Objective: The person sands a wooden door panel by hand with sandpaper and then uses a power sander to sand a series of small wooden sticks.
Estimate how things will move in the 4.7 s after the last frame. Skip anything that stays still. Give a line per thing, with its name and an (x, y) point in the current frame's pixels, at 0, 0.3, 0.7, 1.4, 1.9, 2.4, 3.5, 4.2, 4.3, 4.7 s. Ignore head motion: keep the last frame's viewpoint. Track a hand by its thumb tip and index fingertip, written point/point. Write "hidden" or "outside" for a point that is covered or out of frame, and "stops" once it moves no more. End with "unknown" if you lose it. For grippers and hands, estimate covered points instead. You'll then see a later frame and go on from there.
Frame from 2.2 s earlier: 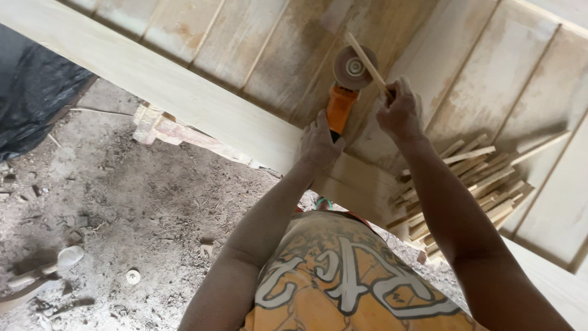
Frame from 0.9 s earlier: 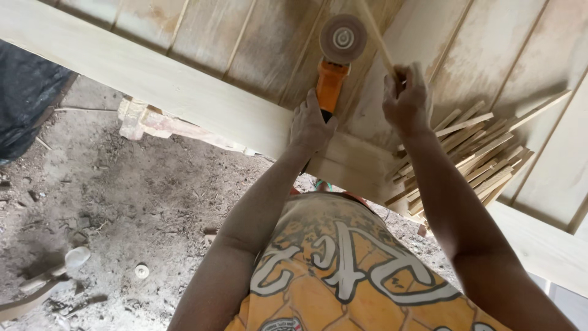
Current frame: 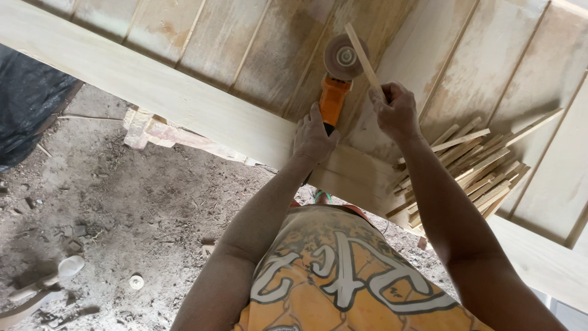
thin wooden stick: (366, 63) (367, 62) (370, 63) (369, 64) (365, 50) (360, 55) (368, 53) (361, 61) (367, 59) (373, 62)
right hand: (374, 89)/(374, 97) (375, 88)/(376, 94) (378, 91)/(384, 93) (378, 92)/(385, 96) (374, 79)/(382, 81) (373, 81)/(381, 86) (379, 80)/(382, 91) (377, 86)/(381, 98) (378, 87)/(382, 96) (384, 90)/(387, 99)

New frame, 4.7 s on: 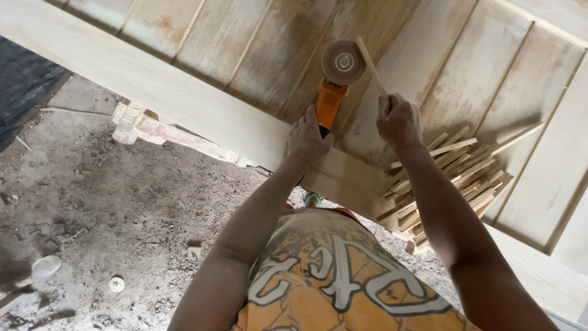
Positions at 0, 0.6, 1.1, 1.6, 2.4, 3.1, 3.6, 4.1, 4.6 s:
thin wooden stick: (372, 70) (374, 70) (368, 71) (366, 67) (360, 60) (366, 46) (360, 75) (352, 142) (346, 122)
orange angle grinder with sanding disc: (332, 95) (329, 96) (328, 95) (329, 95) (328, 97) (331, 97) (352, 101) stops
left hand: (330, 136)/(309, 104) (328, 138)/(308, 107) (330, 136)/(308, 107) (329, 138)/(308, 109) (329, 138)/(308, 109) (331, 139)/(309, 111) (343, 122)/(339, 95) (338, 113)/(350, 107) (344, 116)/(350, 105)
right hand: (382, 98)/(384, 106) (379, 103)/(388, 103) (385, 97)/(386, 84) (384, 93)/(386, 79) (374, 88)/(383, 89) (379, 78)/(378, 67) (388, 124)/(377, 121) (384, 168)/(361, 178) (384, 154)/(364, 150)

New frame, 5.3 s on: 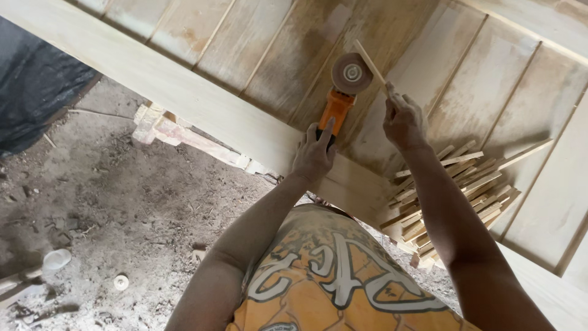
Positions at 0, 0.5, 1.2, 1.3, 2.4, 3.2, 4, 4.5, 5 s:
thin wooden stick: (374, 70) (377, 80) (389, 43) (371, 55) (380, 154) (385, 93) (382, 89) (382, 81) (378, 71)
left hand: (334, 149)/(330, 118) (334, 148)/(328, 117) (335, 140)/(328, 113) (341, 108)/(336, 85) (376, 164)/(371, 153) (343, 152)/(326, 114) (342, 149)/(326, 111) stops
right hand: (387, 102)/(387, 82) (394, 113)/(394, 96) (396, 78)/(393, 67) (398, 94)/(386, 86) (385, 166)/(382, 151) (398, 126)/(400, 119) (397, 124)/(402, 110) (396, 116)/(398, 102) (389, 102)/(393, 89)

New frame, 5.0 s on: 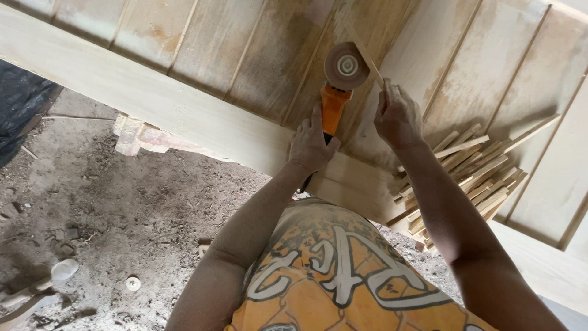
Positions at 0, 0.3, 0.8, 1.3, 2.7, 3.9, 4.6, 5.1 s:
thin wooden stick: (368, 61) (369, 62) (384, 77) (371, 70) (384, 63) (380, 79) (383, 95) (379, 99)
right hand: (382, 94)/(385, 79) (382, 96)/(385, 81) (396, 109)/(397, 95) (385, 104)/(387, 89) (396, 105)/(387, 110) (395, 112)/(401, 97) (397, 127)/(402, 113) (394, 128)/(398, 114)

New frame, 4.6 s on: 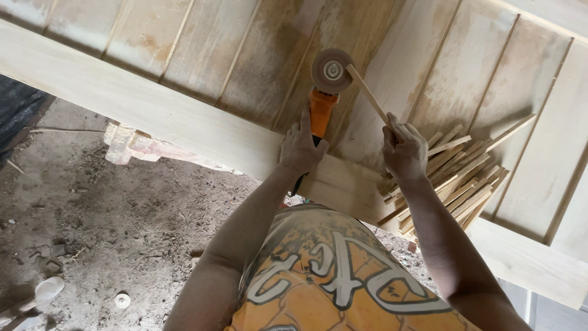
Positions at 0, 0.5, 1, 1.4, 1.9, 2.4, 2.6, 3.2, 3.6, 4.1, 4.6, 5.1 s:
thin wooden stick: (370, 97) (366, 100) (356, 87) (336, 78) (381, 69) (346, 67) (336, 74) (339, 70) (335, 83) (337, 85) (345, 81) (360, 58)
right hand: (385, 128)/(389, 114) (383, 128)/(386, 115) (372, 117)/(374, 105) (358, 106)/(359, 92) (381, 83)/(380, 86) (365, 100)/(366, 103) (357, 101)/(360, 101) (355, 98)/(362, 100) (355, 109)/(362, 110) (359, 106)/(361, 108) (365, 105)/(367, 103) (371, 89)/(365, 92)

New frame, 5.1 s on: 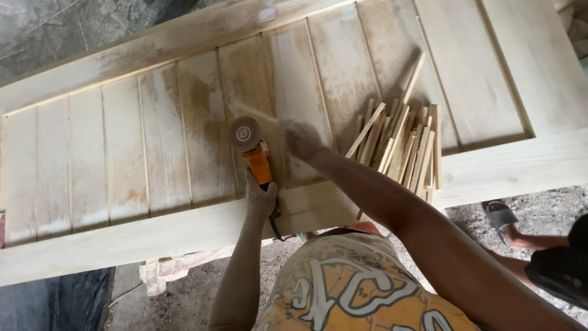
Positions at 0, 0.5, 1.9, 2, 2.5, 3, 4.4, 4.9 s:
thin wooden stick: (258, 113) (246, 138) (379, 123) (390, 144) (415, 183) (433, 195) (274, 148) (270, 140)
orange angle grinder with sanding disc: (255, 160) (254, 158) (263, 164) (269, 161) (279, 163) (258, 163) (268, 163) (275, 158)
left hand: (273, 184)/(245, 168) (272, 184)/(243, 167) (282, 186)/(255, 173) (287, 185)/(261, 173) (293, 187)/(269, 172) (269, 189)/(250, 172) (285, 191)/(260, 173) (291, 189)/(265, 170)
right hand: (281, 126)/(282, 129) (272, 141)/(277, 144) (384, 153)/(386, 153) (392, 179)/(392, 181) (413, 222)/(412, 221) (434, 240)/(433, 237) (299, 163)/(304, 162) (291, 152)/(297, 150)

